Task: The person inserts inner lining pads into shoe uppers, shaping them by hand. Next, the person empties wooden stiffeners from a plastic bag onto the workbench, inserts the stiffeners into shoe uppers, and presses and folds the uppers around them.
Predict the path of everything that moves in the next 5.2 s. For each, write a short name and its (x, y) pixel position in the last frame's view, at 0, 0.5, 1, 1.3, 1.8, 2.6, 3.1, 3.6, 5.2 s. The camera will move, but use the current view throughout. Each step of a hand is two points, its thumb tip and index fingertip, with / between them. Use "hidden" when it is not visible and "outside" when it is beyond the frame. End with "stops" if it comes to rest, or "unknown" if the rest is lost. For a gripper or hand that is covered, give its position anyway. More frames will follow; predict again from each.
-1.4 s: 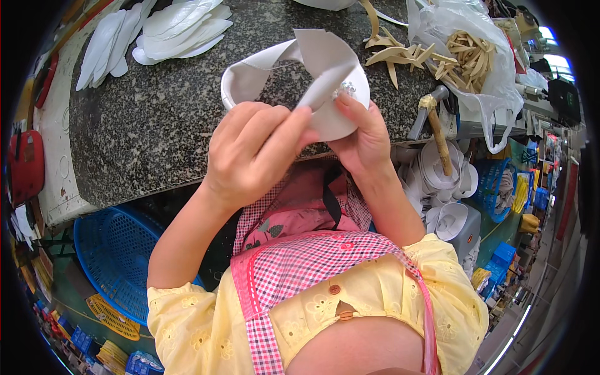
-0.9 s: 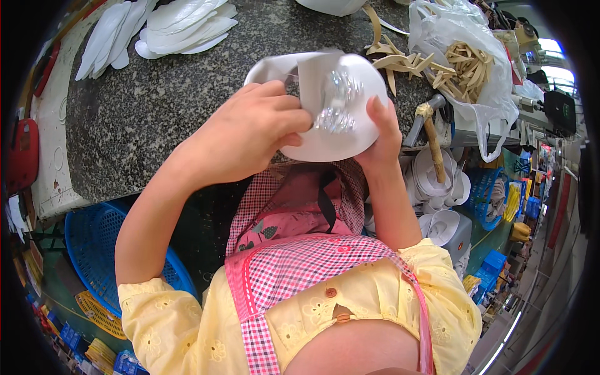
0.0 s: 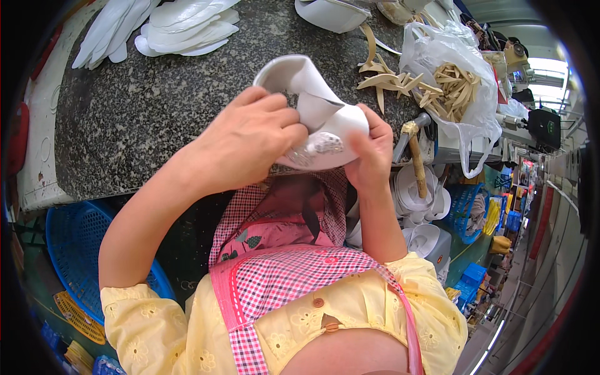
white shoe upper with rhinestone ornament: (314, 114) (327, 104) (323, 110) (325, 116) (336, 120) (322, 119) (340, 108) (338, 110) (365, 103)
left hand: (277, 152)/(293, 145) (319, 152)/(320, 126) (285, 140)/(298, 123) (303, 128)/(302, 115) (329, 156)/(319, 133) (321, 157)/(302, 144) (340, 97)/(336, 104) (335, 85)/(327, 77) (348, 113)/(343, 94)
right hand: (353, 138)/(348, 121) (344, 126)/(351, 122) (360, 120)/(333, 93) (359, 123)/(337, 95) (367, 118)/(355, 95) (365, 104)/(348, 86) (370, 126)/(353, 90) (356, 123)/(348, 84) (354, 122)/(366, 116)

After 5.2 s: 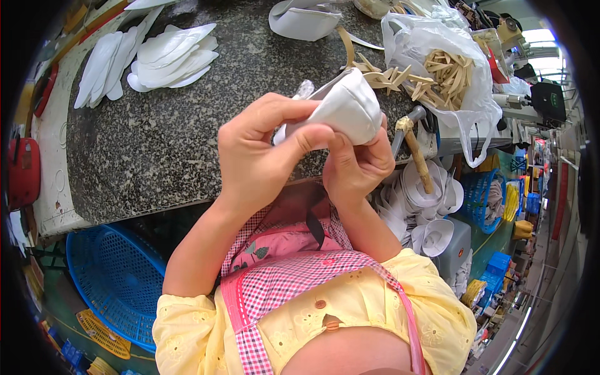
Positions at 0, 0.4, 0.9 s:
white shoe upper with rhinestone ornament: (337, 111) (349, 122) (288, 79)
left hand: (320, 124)/(313, 106) (322, 129)/(331, 128) (245, 129)/(270, 106)
right hand: (329, 132)/(343, 123) (326, 153)/(352, 127) (282, 143)/(276, 128)

